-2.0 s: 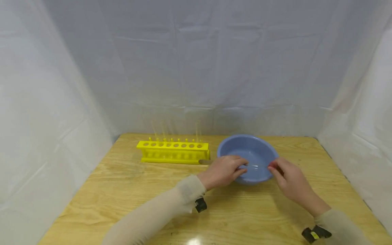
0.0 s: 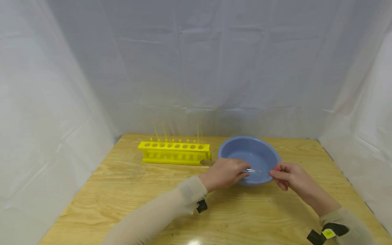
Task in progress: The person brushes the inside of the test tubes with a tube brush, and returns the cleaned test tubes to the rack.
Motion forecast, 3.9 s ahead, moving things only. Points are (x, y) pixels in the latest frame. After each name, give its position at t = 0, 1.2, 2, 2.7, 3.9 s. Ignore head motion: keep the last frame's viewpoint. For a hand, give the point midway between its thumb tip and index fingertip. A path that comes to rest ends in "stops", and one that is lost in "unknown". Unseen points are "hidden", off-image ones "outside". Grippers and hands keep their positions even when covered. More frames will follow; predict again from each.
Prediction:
wire-handled tube brush: (239, 168) (238, 170) (238, 166) (255, 163) (269, 164)
clear glass test tube: (232, 167) (231, 170) (231, 165) hidden (216, 165)
right hand: (264, 173) (261, 173) (264, 170) (286, 167) (302, 167)

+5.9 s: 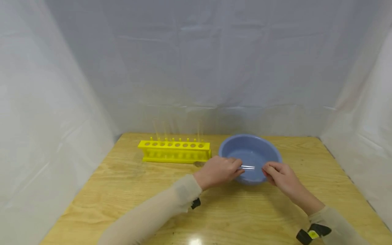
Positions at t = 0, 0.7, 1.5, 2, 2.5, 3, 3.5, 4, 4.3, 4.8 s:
wire-handled tube brush: (233, 166) (254, 163) (267, 164) (265, 162) (240, 167) (233, 165) (235, 168) (237, 168) (253, 166) (280, 159)
clear glass test tube: (225, 165) (213, 164) (216, 164) (216, 166) (224, 166) (224, 164) (227, 167) (228, 167) (216, 166) (205, 164)
left hand: (233, 168) (222, 166) (223, 166) (223, 166) (232, 168) (233, 167) (233, 169) (235, 169) (224, 167) (212, 164)
right hand: (258, 169) (284, 167) (298, 166) (293, 164) (267, 169) (258, 168) (263, 170) (269, 169) (286, 168) (315, 165)

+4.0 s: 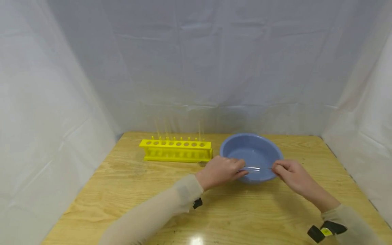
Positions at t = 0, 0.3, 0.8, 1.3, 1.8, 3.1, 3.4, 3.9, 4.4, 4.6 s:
wire-handled tube brush: (238, 167) (254, 165) (280, 158) (279, 168) (279, 168) (276, 167) (276, 167) (276, 167) (276, 167) hidden
clear glass test tube: (228, 166) (216, 165) (205, 163) (207, 161) (210, 155) (217, 143) (218, 143) (213, 144) (202, 143) hidden
left hand: (235, 169) (224, 166) (213, 163) (213, 161) (216, 156) (217, 150) (218, 150) (218, 147) (213, 140) unknown
right hand: (269, 169) (286, 167) (315, 164) (307, 170) (304, 172) (301, 173) stops

